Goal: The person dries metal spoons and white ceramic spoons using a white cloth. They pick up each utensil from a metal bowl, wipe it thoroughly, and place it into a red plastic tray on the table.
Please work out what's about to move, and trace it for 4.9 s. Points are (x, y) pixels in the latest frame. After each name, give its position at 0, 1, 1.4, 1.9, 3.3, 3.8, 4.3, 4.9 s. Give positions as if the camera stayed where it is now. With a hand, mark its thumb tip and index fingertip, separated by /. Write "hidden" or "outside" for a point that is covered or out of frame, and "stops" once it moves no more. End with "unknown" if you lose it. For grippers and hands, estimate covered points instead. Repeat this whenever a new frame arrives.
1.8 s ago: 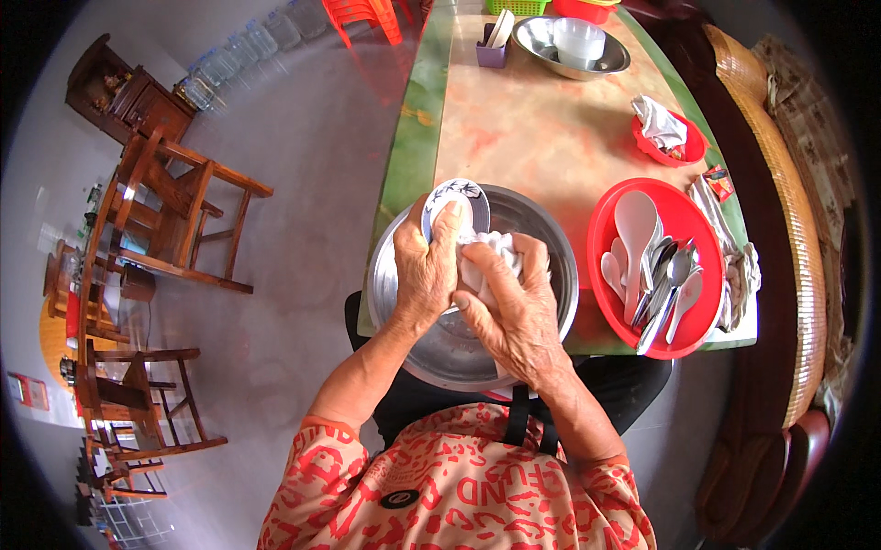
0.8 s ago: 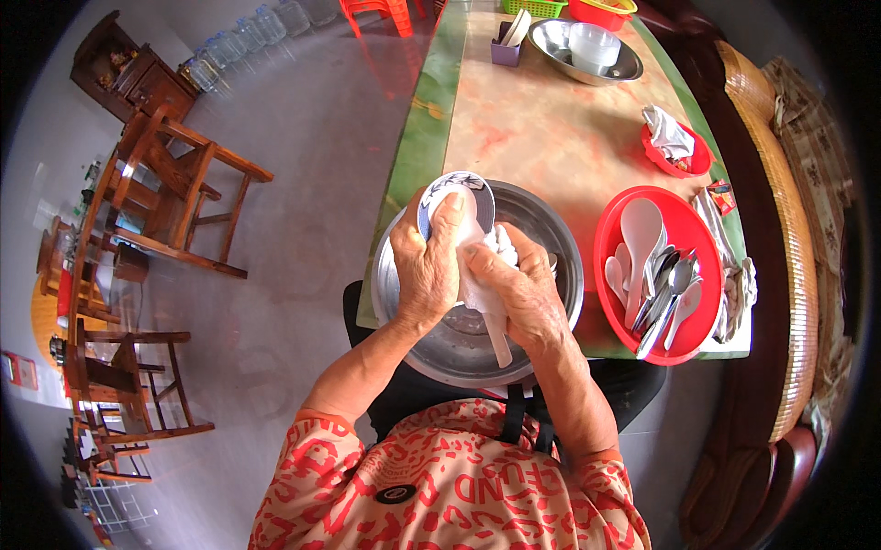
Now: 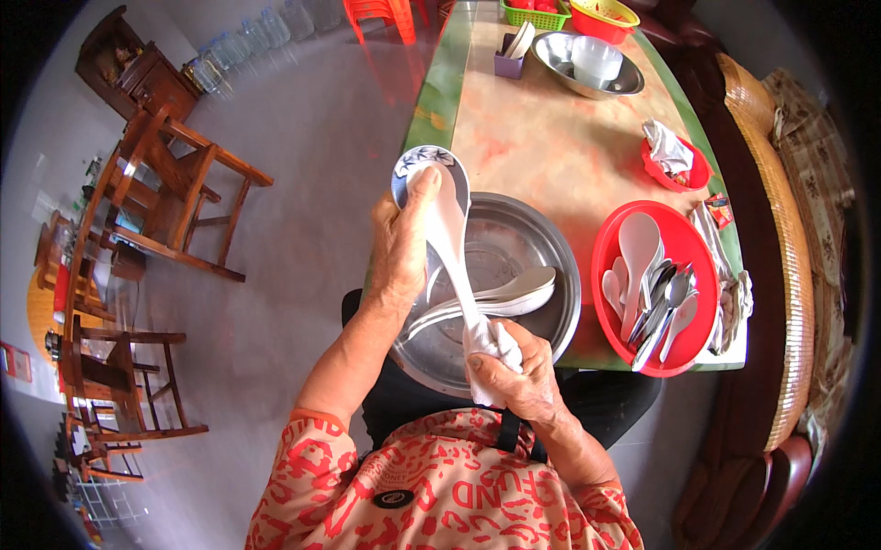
white ladle spoon with blue floral pattern: (452, 250) (516, 273) (512, 279) (505, 291) (491, 280) (494, 249) (499, 287) (473, 256)
white wiping cloth: (493, 353) (524, 286) (522, 281) (543, 249) (550, 247) (491, 279) (529, 244) (480, 295)
left hand: (431, 177)/(448, 185) (491, 327)/(500, 300) (488, 333)/(497, 313) (483, 338)/(493, 325) (476, 311)/(491, 310) (462, 292)/(486, 317) (479, 300)/(500, 322) (459, 256)/(490, 253)
right hand: (474, 359)/(472, 344) (523, 302)/(529, 272) (523, 304)/(523, 274) (544, 266)/(556, 232) (553, 235)/(556, 219) (489, 299)/(494, 267) (523, 262)/(539, 234) (477, 317)/(484, 289)

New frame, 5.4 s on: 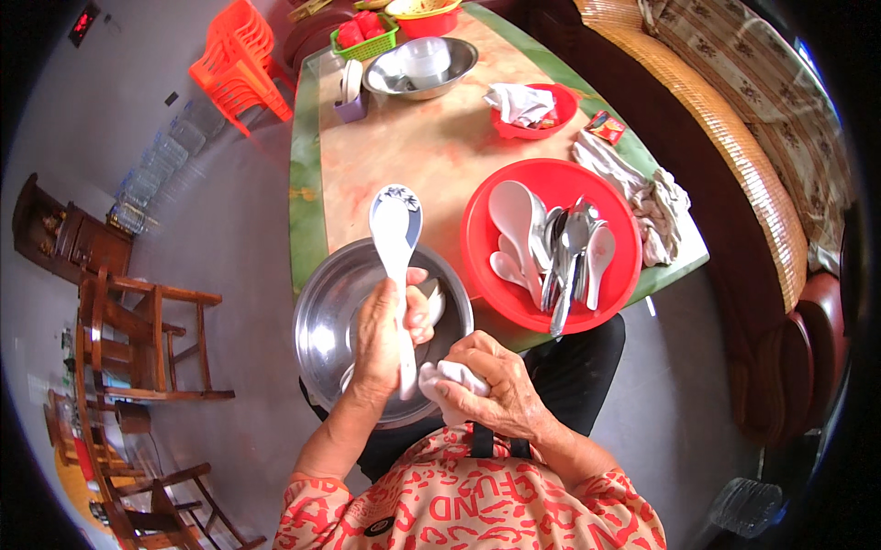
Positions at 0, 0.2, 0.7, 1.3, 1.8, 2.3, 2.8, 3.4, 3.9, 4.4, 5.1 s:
white ladle spoon with blue floral pattern: (398, 272) (456, 264) (500, 245) (508, 252) (508, 261) stops
white wiping cloth: (452, 385) (469, 401) (503, 381) (497, 382) (506, 396) (492, 429) (469, 411) (383, 271) (394, 307) (374, 309) (386, 319)
cream-white ladle spoon: (399, 311) (399, 311) (399, 311) (399, 311) (399, 311) (381, 320) (327, 299) (339, 322) (347, 314) (351, 298) (357, 300)
left hand: (389, 276)/(422, 277) (446, 269)/(473, 271) (495, 247)/(506, 261) (499, 246)/(491, 272) (381, 323)/(378, 321) (388, 330)/(380, 328) (353, 314)/(354, 325) (375, 344)/(391, 334) (380, 350)/(394, 342) (383, 352)/(398, 347) (389, 348)/(400, 335)
right hand: (442, 395)/(443, 370) (452, 392)/(456, 370) (504, 351)/(490, 354) (507, 337)/(487, 348) (518, 344)/(491, 372) (492, 386)/(474, 403) (483, 403)/(462, 374) (387, 274)/(394, 246) (396, 318)/(387, 288) (386, 321)/(366, 295) (392, 327)/(388, 306)

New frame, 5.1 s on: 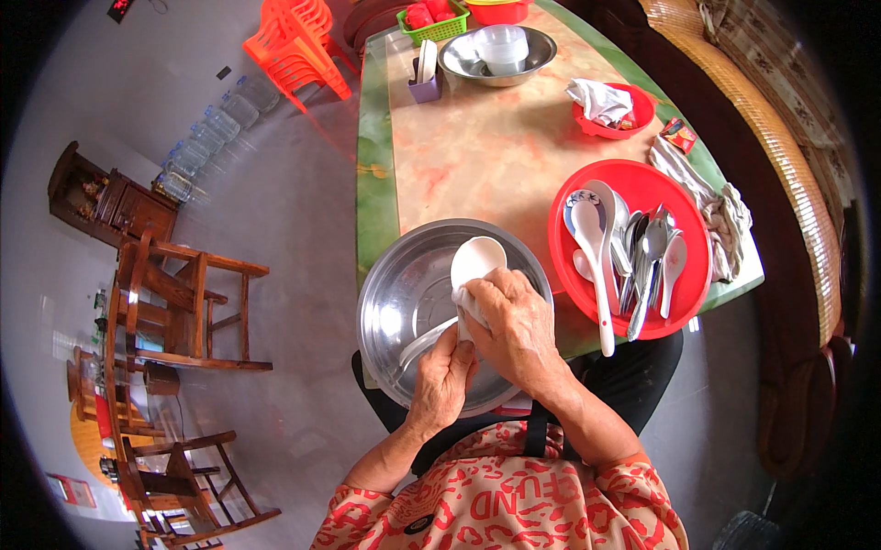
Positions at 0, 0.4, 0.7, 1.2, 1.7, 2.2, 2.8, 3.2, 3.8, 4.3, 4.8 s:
white wiping cloth: (468, 307) (461, 281) (463, 322) (476, 293) (475, 271) (498, 266) (483, 286) (487, 261) (483, 277) (469, 297) (465, 348)
cream-white ladle spoon: (468, 286) (456, 275) (461, 288) (453, 287) (460, 314) (469, 323) (453, 301) (466, 318) (456, 289) (434, 291) (423, 309)
left hand: (468, 338)/(477, 325) (464, 334)/(477, 327) (456, 344)/(474, 333) (449, 323)/(470, 324) (444, 329)/(464, 318) (455, 347)/(470, 333) (443, 324)/(457, 310) (452, 345)/(464, 326) (451, 319)/(459, 296) (413, 279)/(427, 255) (377, 243)/(402, 241)
right hand: (473, 316)/(472, 293) (465, 293)/(464, 266) (468, 333)/(458, 312) (478, 316)/(479, 275) (472, 306)/(461, 271) (501, 251)/(485, 240) (481, 296)/(487, 265) (487, 294)/(480, 247) (472, 288)/(474, 261) (454, 318)/(456, 294) (454, 365)/(455, 363)

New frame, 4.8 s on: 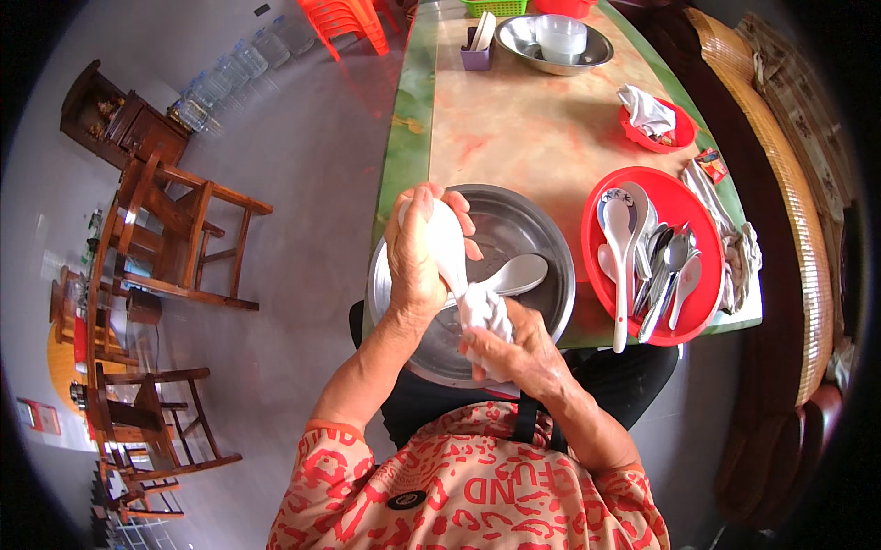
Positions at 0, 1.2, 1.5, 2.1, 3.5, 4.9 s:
white wiping cloth: (485, 316) (515, 330) (476, 350) (477, 289) (470, 350) (485, 284)
cream-white ladle spoon: (452, 268) (469, 254) (445, 254) (459, 294) (420, 260) (471, 246)
left hand: (420, 189)/(443, 194) (418, 199)/(418, 181) (418, 205)/(415, 176) (424, 245)/(478, 233) (354, 210)/(402, 190) (464, 289)/(475, 284)
right hand: (472, 332)/(470, 330) (507, 350)/(516, 329) (485, 372)/(493, 343) (476, 310)/(473, 277) (468, 373)/(459, 347) (468, 312)/(470, 287)

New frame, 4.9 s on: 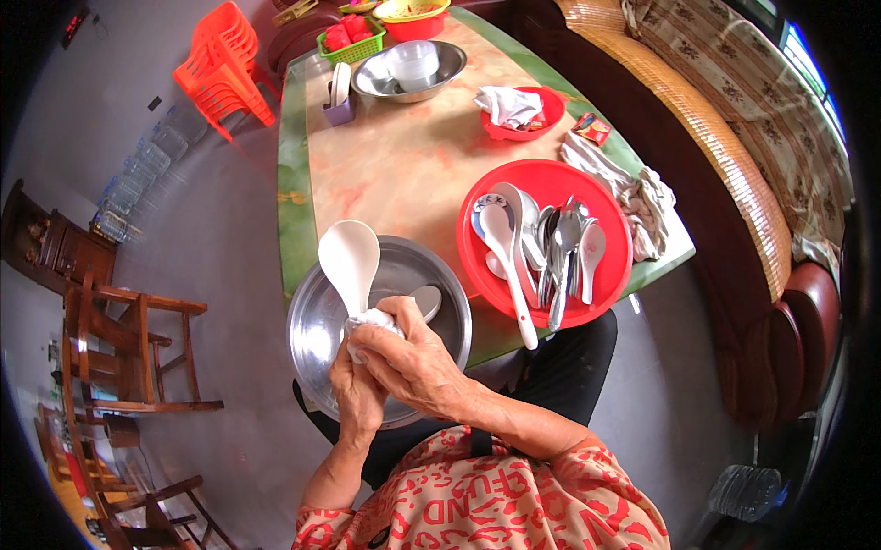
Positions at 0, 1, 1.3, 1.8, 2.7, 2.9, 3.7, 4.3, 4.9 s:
white wiping cloth: (372, 331) (425, 263) (415, 271) (384, 320) (394, 341) (392, 357) (412, 353) (458, 410) (486, 395)
cream-white ladle spoon: (355, 300) (393, 326) (380, 320) (364, 298) (372, 327) (359, 317) (364, 283) (502, 249) (539, 229)
left hand: (358, 340)/(374, 331) (387, 365)/(393, 389) (383, 359)/(391, 381) (374, 345)/(392, 365) (357, 315)/(362, 345) (344, 305)/(360, 322) (378, 314)/(397, 329) (508, 282)/(499, 301) (545, 256)/(522, 269)
right hand: (367, 360)/(358, 339) (415, 290)/(410, 269) (404, 281)/(421, 262) (368, 329)/(365, 315) (379, 362)/(377, 356) (380, 377)/(377, 363) (399, 380)/(393, 364) (456, 432)/(451, 425) (483, 415)/(474, 411)

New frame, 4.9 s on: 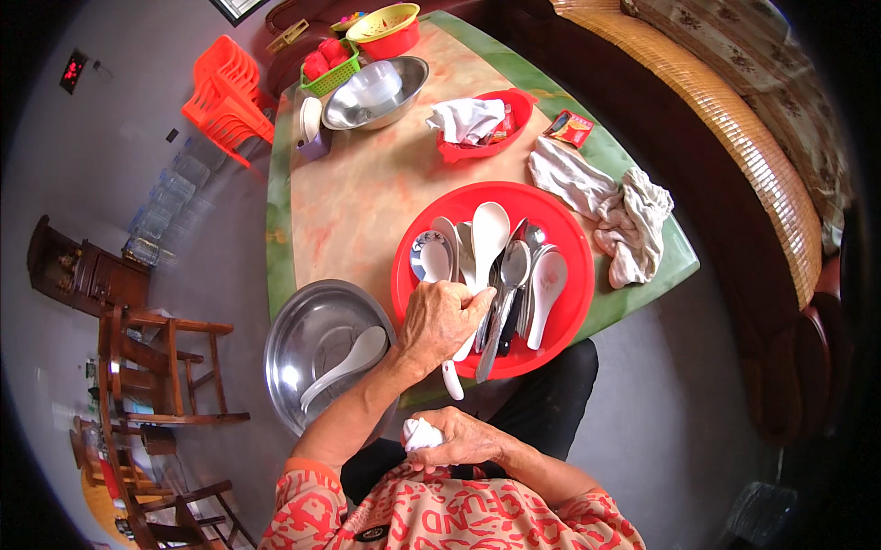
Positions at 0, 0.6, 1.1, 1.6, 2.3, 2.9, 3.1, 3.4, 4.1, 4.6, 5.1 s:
white wiping cloth: (423, 436) (426, 437) (407, 455) (385, 454) (361, 392) (327, 365) (331, 327) (316, 339) (327, 316) (327, 338) (319, 357)
plain white ladle spoon: (344, 367) (344, 367) (346, 364) (338, 363) (318, 370) (329, 352) (333, 367) (332, 365) (320, 363) (325, 362) (322, 346)
left hand: (489, 295)/(467, 308) (380, 289)/(373, 290) (344, 375)/(338, 367) (333, 374)/(333, 370) (328, 396)/(330, 377) (341, 401)/(343, 373) (344, 402)/(346, 373) (344, 400)/(345, 372) (335, 395)/(332, 364) stops
right hand: (415, 455)/(411, 450) (415, 458)/(413, 452) (401, 476)/(393, 456) (379, 474)/(373, 455) (360, 400)/(351, 367) (341, 375)/(326, 351) (341, 339)/(327, 319) (330, 351)/(315, 334) (339, 332)/(330, 311) (337, 348)/(324, 330) (335, 371)/(321, 352)

